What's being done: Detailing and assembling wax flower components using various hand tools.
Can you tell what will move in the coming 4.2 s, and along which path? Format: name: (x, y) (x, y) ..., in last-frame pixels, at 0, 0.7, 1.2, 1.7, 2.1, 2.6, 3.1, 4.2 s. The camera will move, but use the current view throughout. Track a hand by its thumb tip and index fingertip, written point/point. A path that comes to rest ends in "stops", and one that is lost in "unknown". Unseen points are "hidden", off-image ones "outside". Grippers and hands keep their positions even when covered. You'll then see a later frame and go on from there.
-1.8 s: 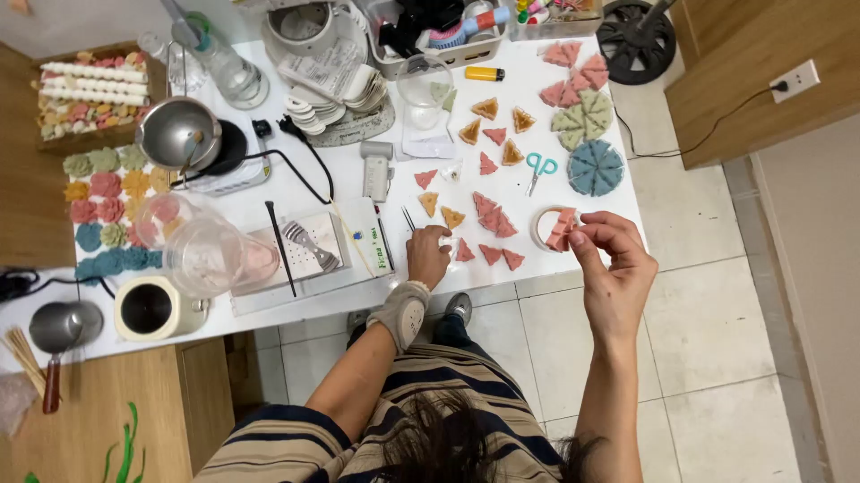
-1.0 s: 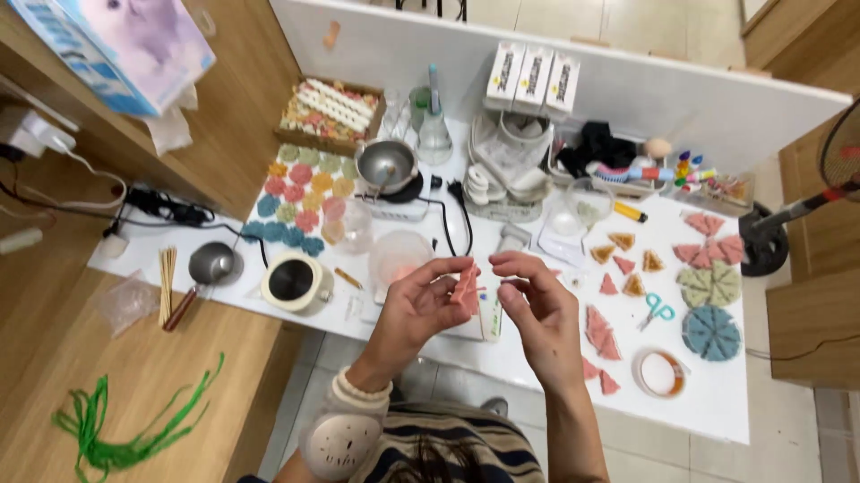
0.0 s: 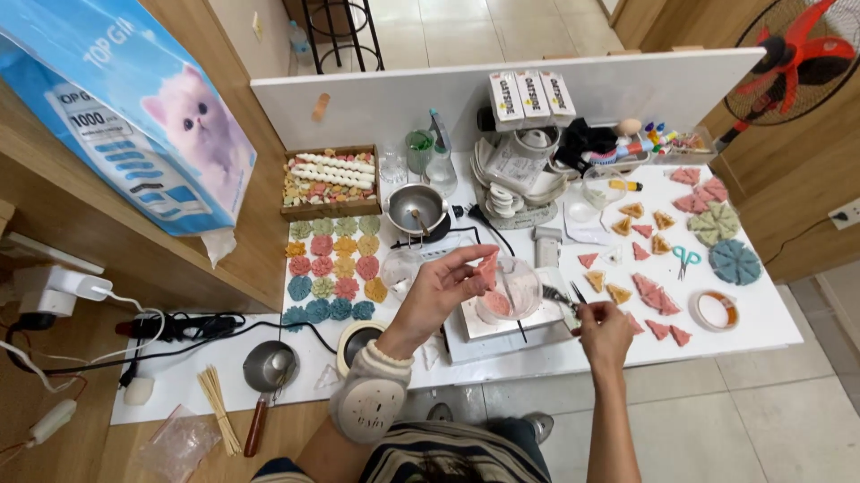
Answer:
pink triangular wax piece: (488, 268) (492, 285) (493, 289) (494, 298) (491, 293) (490, 285) (485, 279) (488, 277)
metal fork-like scraper: (566, 302) (531, 276) (541, 273) (536, 280) (535, 278) (537, 276) (538, 276) (544, 271)
left hand: (485, 281)/(494, 252) (492, 305)/(505, 267) (488, 308)/(497, 251) (489, 317)/(501, 252) (489, 308)/(498, 251) (484, 295)/(494, 252) (476, 278)/(492, 248) (477, 278)/(493, 247)
right hand: (583, 307)/(585, 314) (571, 266)/(569, 260) (582, 266)/(579, 264) (574, 267)/(571, 265) (570, 266)/(569, 265) (571, 271)/(570, 269) (579, 272)/(577, 270) (584, 268)/(580, 268)

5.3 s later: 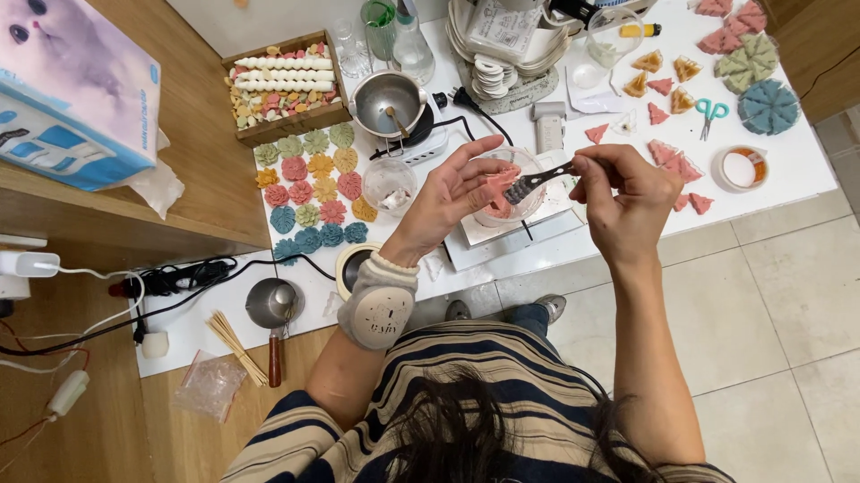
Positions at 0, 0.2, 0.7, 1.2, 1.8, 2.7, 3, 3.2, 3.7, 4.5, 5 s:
metal fork-like scraper: (542, 177) (551, 168) (554, 163) (555, 162) (551, 169) (561, 164) (564, 160) (571, 161) (583, 159) (571, 167) (552, 171)
left hand: (493, 187)/(500, 140) (498, 190)/(502, 142) (497, 190)/(500, 144) (516, 215)/(516, 145) (513, 213)/(515, 155) (507, 201)/(510, 149) (505, 197)/(510, 148) (506, 194)/(509, 147) (511, 206)/(514, 173) (511, 190)/(519, 147) (518, 214)/(519, 148)
right hand: (583, 156)/(580, 157) (594, 148)/(591, 149) (598, 145)/(593, 146) (592, 140)/(590, 140) (587, 145)/(585, 147) (603, 140)/(601, 137) (606, 142)/(603, 141) (612, 143)/(610, 145) (631, 139)/(631, 138) (610, 151)/(608, 150) (588, 157)/(586, 156)

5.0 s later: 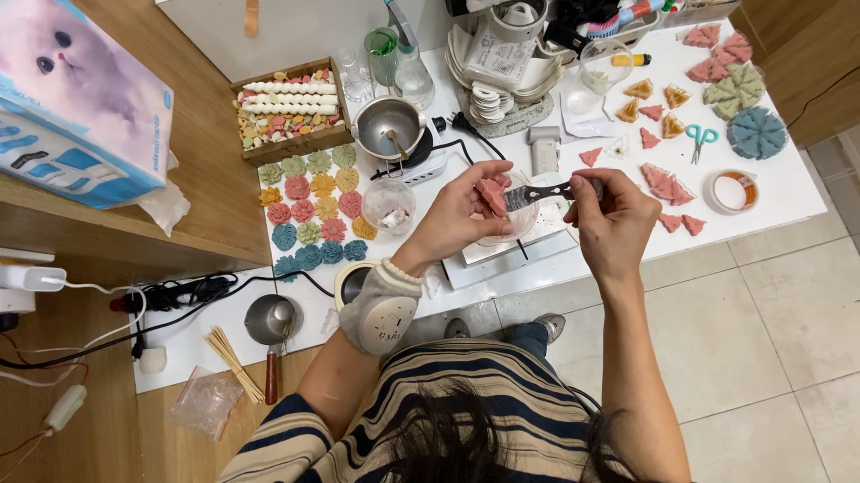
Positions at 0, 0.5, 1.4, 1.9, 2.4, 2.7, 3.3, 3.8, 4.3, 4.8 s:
pink triangular wax piece: (493, 195) (493, 193) (500, 205) (498, 196) (500, 193) (499, 194) (505, 193) (505, 206) (504, 210) (500, 213)
left hand: (511, 233)/(511, 170) (510, 222)/(509, 166) (510, 242)/(520, 175) (507, 229)/(514, 178) (506, 221)/(515, 178) (508, 223)/(513, 177) (516, 223)/(512, 173) (514, 232)/(522, 180) (506, 232)/(517, 188) (501, 233)/(515, 193)
right hand: (577, 179)/(575, 178) (573, 182)/(571, 181) (585, 171)/(584, 173) (590, 175)/(591, 178) (598, 182)/(599, 183) (589, 188)/(591, 188) (603, 186)/(602, 189) (578, 182)/(577, 183) (586, 174)/(587, 175) (584, 174)/(584, 176)

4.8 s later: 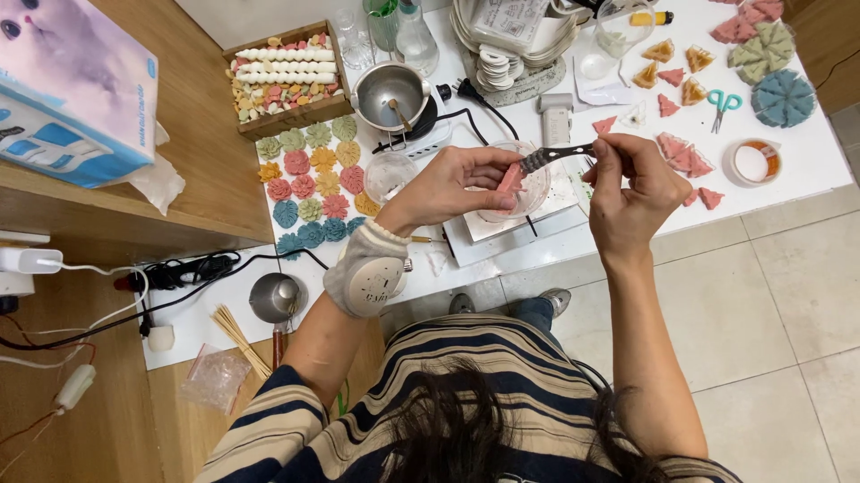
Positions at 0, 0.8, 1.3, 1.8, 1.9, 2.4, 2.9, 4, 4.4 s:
pink triangular wax piece: (509, 184) (511, 167) (512, 158) (507, 154) (505, 152) (506, 153) (511, 157) (501, 151) (496, 159)
metal fork-like scraper: (558, 153) (564, 158) (571, 153) (563, 157) (565, 154) (563, 157) (567, 156) (573, 153) (581, 169)
left hand: (510, 206)/(525, 163) (504, 177)/(523, 152) (505, 168)/(523, 139) (497, 153)/(511, 139) (497, 154)/(511, 137) (497, 157)/(509, 136) (505, 165)/(517, 144) (503, 163)/(504, 139) (499, 162)/(496, 140)
right hand: (601, 140)/(601, 143) (611, 145)/(609, 146) (619, 142)/(617, 144) (609, 147)/(609, 146) (612, 144)/(612, 144) (608, 146)/(607, 145) (612, 141)/(611, 141) (614, 141)/(610, 145) (613, 157)/(617, 154)

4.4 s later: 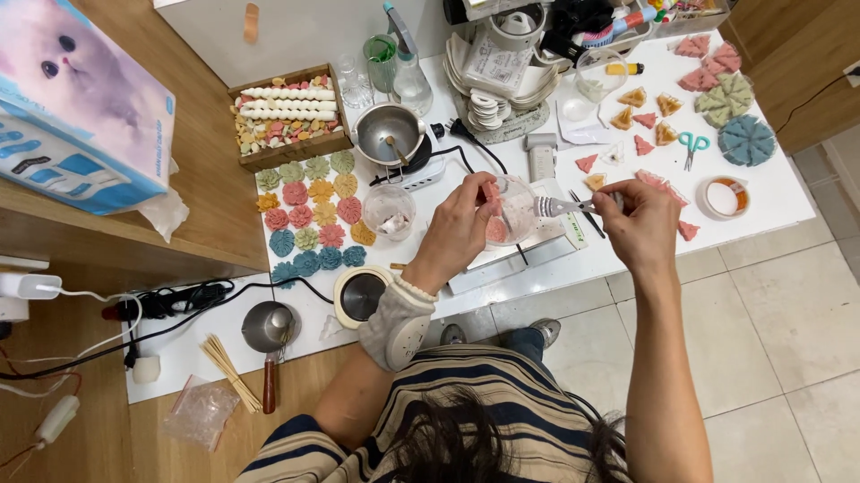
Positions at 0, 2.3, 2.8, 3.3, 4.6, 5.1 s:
pink triangular wax piece: (490, 196) (512, 149) (518, 150) (507, 145) (497, 203) (487, 188)
metal fork-like scraper: (570, 207) (539, 216) stops
thin black brush: (515, 237) (515, 237) (515, 237) (515, 237) (622, 180) (595, 185)
left hand: (494, 199)/(491, 179) (523, 154)/(503, 135) (523, 154)/(509, 133) (516, 151)/(494, 129) (499, 203)/(494, 181) (482, 179)/(484, 160)

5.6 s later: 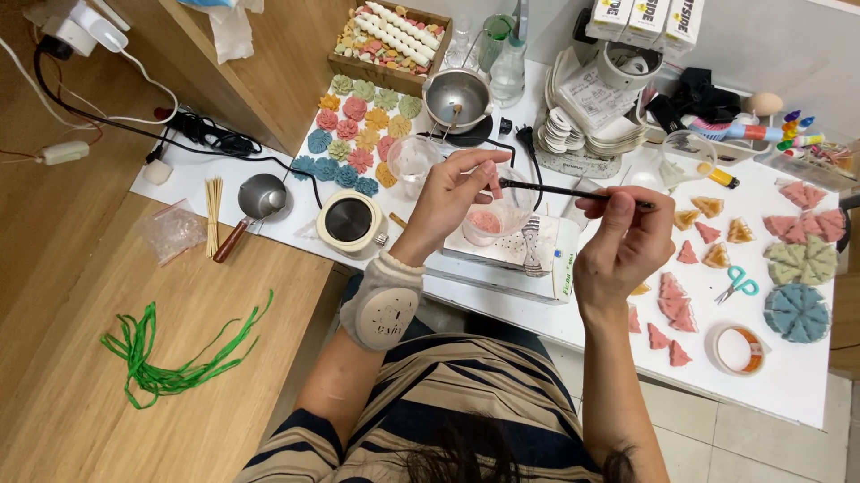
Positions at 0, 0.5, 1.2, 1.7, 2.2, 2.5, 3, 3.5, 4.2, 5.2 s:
pink triangular wax piece: (493, 180) (490, 177) (487, 177) (487, 182) (489, 190) (492, 192) (490, 186) (491, 188) (489, 199) (487, 198)
thin black brush: (575, 193) (578, 209) (556, 222) (576, 210) (565, 213) (574, 215) (562, 234) (575, 220) (581, 223) (568, 229)
left hand: (490, 166)/(507, 157) (487, 165)/(506, 158) (493, 164)/(505, 160) (484, 166)/(505, 161) (485, 171)/(509, 167) (487, 174)/(510, 173) (492, 176)/(508, 177) (488, 171)/(509, 176) (490, 183)/(509, 190) (494, 227)/(518, 165)
right hand: (625, 192)/(616, 198) (584, 194)/(574, 201) (551, 218)/(549, 216) (571, 209)/(564, 204) (565, 212)/(559, 207) (574, 213)/(568, 208) (558, 231)/(553, 225) (567, 220)/(560, 218) (579, 219)/(573, 214) (573, 226)/(565, 221)

